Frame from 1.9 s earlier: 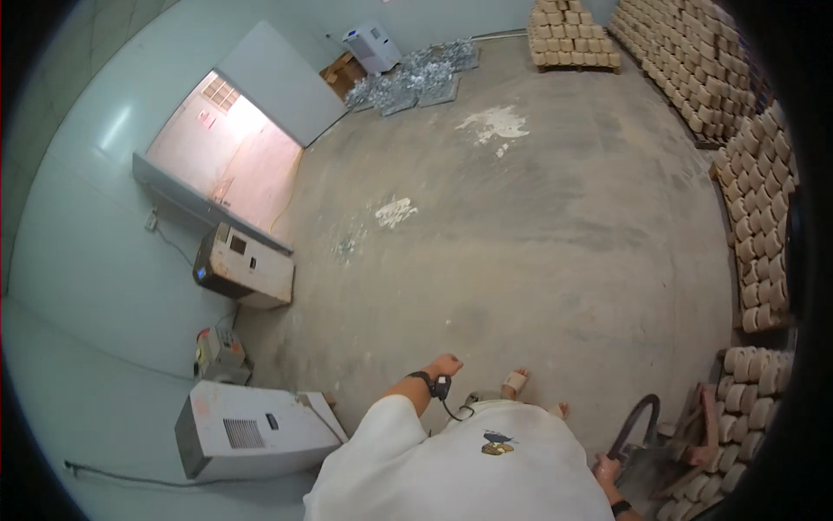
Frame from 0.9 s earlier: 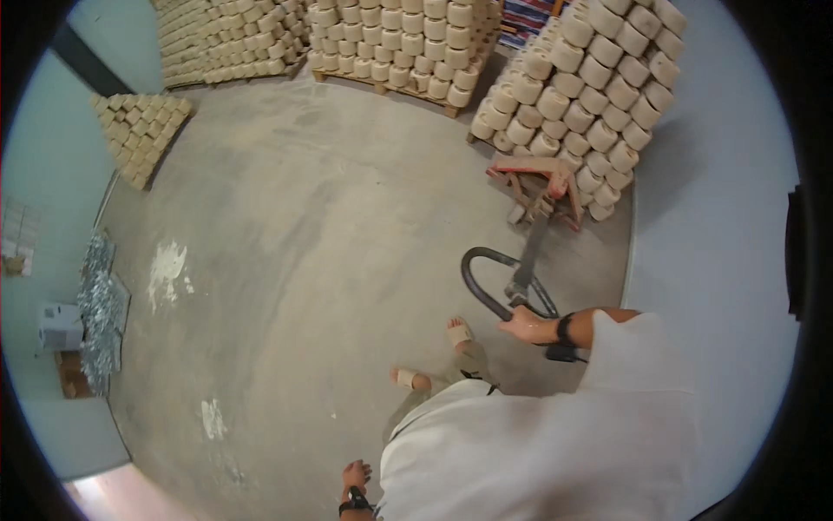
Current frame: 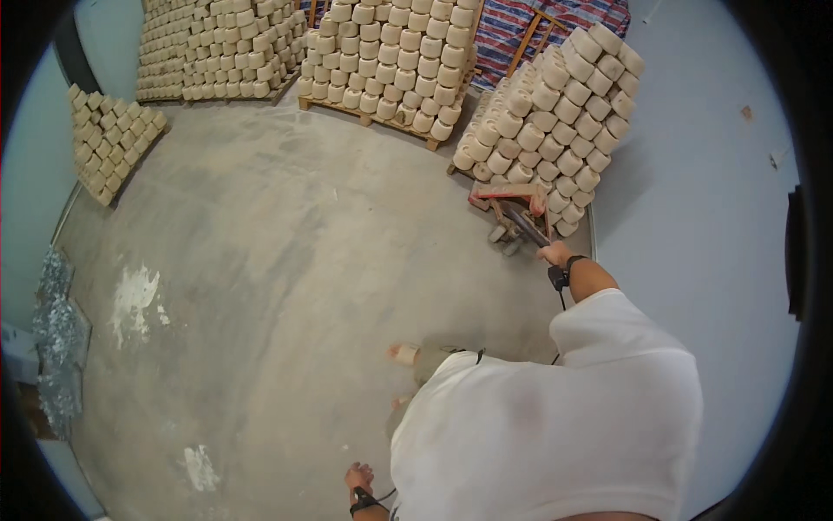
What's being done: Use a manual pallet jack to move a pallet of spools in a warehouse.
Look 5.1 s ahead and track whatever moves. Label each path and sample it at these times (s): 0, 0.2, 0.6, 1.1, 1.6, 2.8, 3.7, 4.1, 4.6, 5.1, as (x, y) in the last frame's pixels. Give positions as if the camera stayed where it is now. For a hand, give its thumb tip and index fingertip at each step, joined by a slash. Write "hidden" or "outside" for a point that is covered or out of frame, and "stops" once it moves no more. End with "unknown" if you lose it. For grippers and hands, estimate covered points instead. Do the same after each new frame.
red manual pallet jack: (513, 214) (509, 214) (522, 220) (535, 216) (532, 217) (543, 207) (507, 225) (482, 208) (460, 229) (470, 293)
pallet stacked with beige spools: (553, 124) (546, 121) (563, 126) (576, 130) (565, 123) (571, 88) (560, 54) (522, 35) (514, 15) outside
left hand: (357, 465)/(361, 464) (347, 465)/(350, 464) (348, 454)/(349, 452) (432, 488)/(436, 483) (479, 465)/(477, 462) outside/(396, 520) outside outside outside outside
right hand: (537, 257)/(545, 259) (535, 259)/(544, 259) (544, 264)/(549, 264) (558, 255)/(561, 255) (558, 236)/(563, 231) (592, 216)/(593, 219) (556, 274)/(559, 273) (545, 262)/(554, 257) (529, 286)/(531, 291) (535, 287)/(525, 269)

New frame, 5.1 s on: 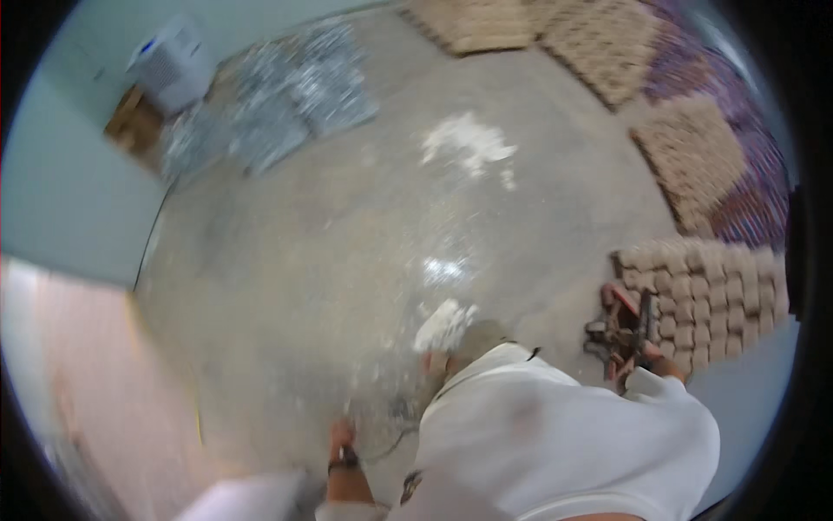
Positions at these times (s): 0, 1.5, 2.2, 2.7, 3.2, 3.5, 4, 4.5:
red manual pallet jack: (623, 331) (563, 308) (513, 270) (444, 259) (358, 271) (309, 244) (286, 282) (231, 337)
pallet stacked with beige spools: (700, 297) (694, 293) (601, 245) (511, 226) (425, 251) (369, 259) (305, 269) (231, 406)
left hand: (352, 427)/(348, 426) (279, 390)/(283, 392) (265, 396)/(273, 395) (235, 404)/(243, 403) (196, 414)/(200, 412) (164, 385)/(171, 386) (164, 400)/(170, 401) (136, 411)/(143, 412)
right hand: (637, 345)/(637, 339) (566, 326)/(570, 329) (496, 263)/(508, 262) (420, 225)/(433, 220) (325, 242)/(340, 234) (280, 252)/(292, 244) (273, 297)/(285, 289) (236, 370)/(243, 364)

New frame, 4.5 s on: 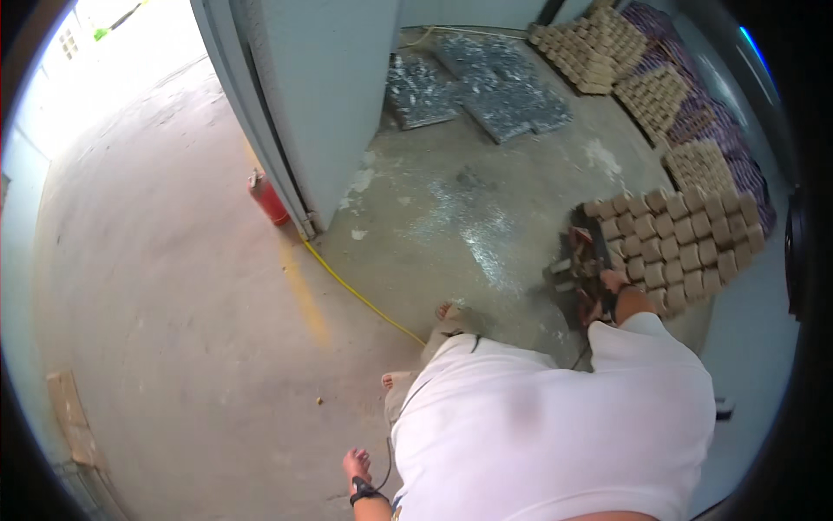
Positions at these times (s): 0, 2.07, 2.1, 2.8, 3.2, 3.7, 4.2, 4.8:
red manual pallet jack: (583, 271) (355, 354) (348, 356) (269, 379) (263, 382) (259, 376) (306, 385) (194, 379)
pallet stacked with beige spools: (674, 247) (462, 341) (451, 343) (299, 394) (282, 402) (256, 360) (341, 355) (151, 355)
left hand: (352, 449)/(355, 448) (194, 454)/(201, 455) (195, 453)/(203, 454) (172, 445)/(181, 447) (159, 446)/(166, 447) (174, 446)/(183, 447) (161, 446)/(168, 447) (116, 413)/(121, 415)
right hand: (602, 286)/(603, 282) (368, 402)/(380, 407) (357, 401)/(371, 407) (277, 428)/(292, 437) (268, 421)/(288, 432) (271, 430)/(279, 428) (323, 430)/(336, 438) (189, 391)/(199, 401)

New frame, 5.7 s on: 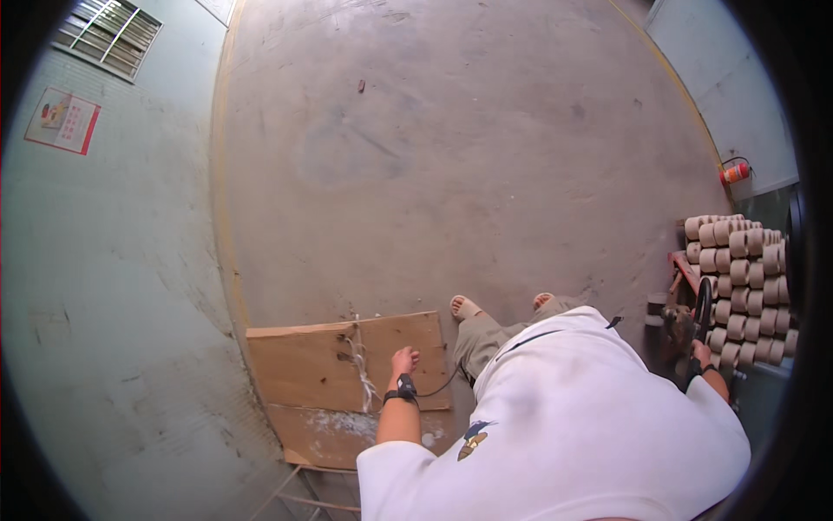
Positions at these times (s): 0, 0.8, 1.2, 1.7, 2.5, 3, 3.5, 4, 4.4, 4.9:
red manual pallet jack: (682, 310) (633, 257) (596, 209) (551, 146) (506, 97) (466, 83) (444, 87) (435, 83) (435, 47) outside
pallet stacked with beige spools: (741, 287) (711, 217) (680, 165) (638, 85) (630, 6) outside outside outside hidden hidden
left hand: (409, 347)/(412, 348) (322, 284)/(327, 287) (285, 274)/(294, 279) (244, 203)/(247, 207) (241, 197)/(249, 203) (231, 147)/(236, 150) (283, 52)/(291, 46) (302, 75)/(325, 58) (309, 71)/(327, 62) (283, 13)/(308, 6)
right hand: (689, 349)/(687, 355) (650, 302)/(649, 306) (602, 275)/(607, 277) (560, 209)/(567, 217) (470, 198)/(486, 218) (415, 184)/(435, 204) (354, 182)/(371, 205) (310, 156)/(321, 172) (290, 126)/(301, 144) (248, 59)/(253, 77)

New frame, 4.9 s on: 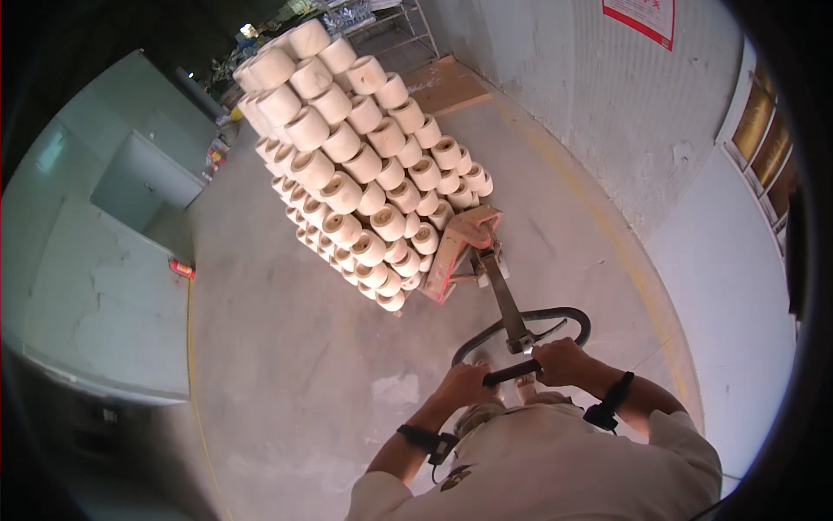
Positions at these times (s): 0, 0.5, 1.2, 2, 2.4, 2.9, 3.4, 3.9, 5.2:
red manual pallet jack: (479, 255) (418, 208) (363, 160) (349, 133) (347, 122) (332, 117) (320, 80) (337, 17) outside
pallet stacked with beige spools: (362, 167) (320, 133) (295, 111) (290, 72) (293, 55) (282, 56) (276, 42) outside outside
left hand: (496, 388)/(485, 383) (434, 292)/(426, 286) (346, 210)/(345, 198) (316, 186)/(318, 172) (305, 173)/(303, 169) (309, 162)/(306, 156) (316, 94)/(307, 88) (342, 14)/(335, 11) (338, 1)/(327, 1)
right hand: (534, 379)/(542, 363) (508, 289)/(518, 284) (397, 228)/(417, 226) (344, 217)/(364, 216) (322, 212)/(343, 208) (342, 172)/(351, 168) (356, 81)/(354, 70) outside outside

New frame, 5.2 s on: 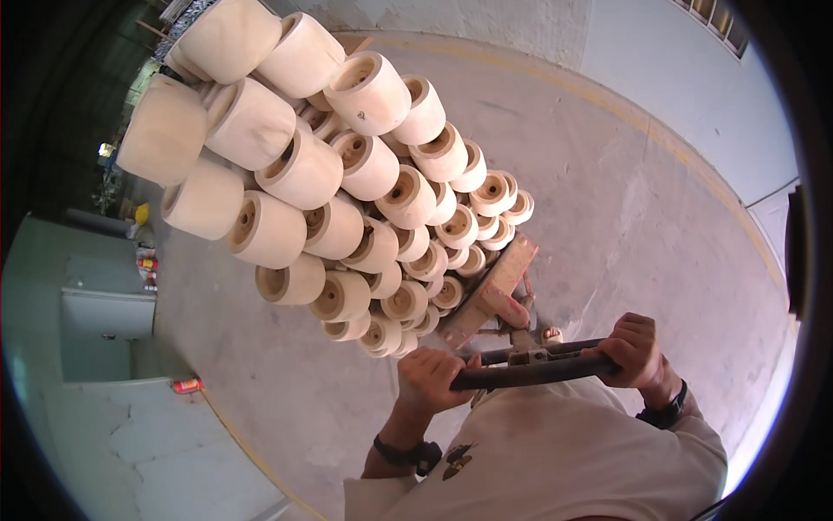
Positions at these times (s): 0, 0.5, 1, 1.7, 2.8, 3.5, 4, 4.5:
red manual pallet jack: (504, 303) (486, 275) (487, 296) (476, 372) (547, 338) (520, 380) (548, 364) (559, 399)
pallet stacked with beige spools: (341, 189) (338, 187) (331, 189) (300, 219) (338, 200) (312, 254) (327, 242) (354, 288)
left hand: (471, 358)/(455, 373) (474, 358)/(456, 370) (482, 353)/(466, 371) (499, 340)/(483, 330) (486, 341)/(469, 353) (486, 315)/(467, 317) (487, 330)/(469, 338) (527, 364)/(518, 373)
right hand: (588, 351)/(609, 353) (590, 340)/(614, 335) (593, 299)/(617, 296) (606, 250)/(621, 251) (576, 253)/(582, 235) (568, 257)/(544, 242) (557, 276)/(553, 264) (610, 305)/(621, 287)

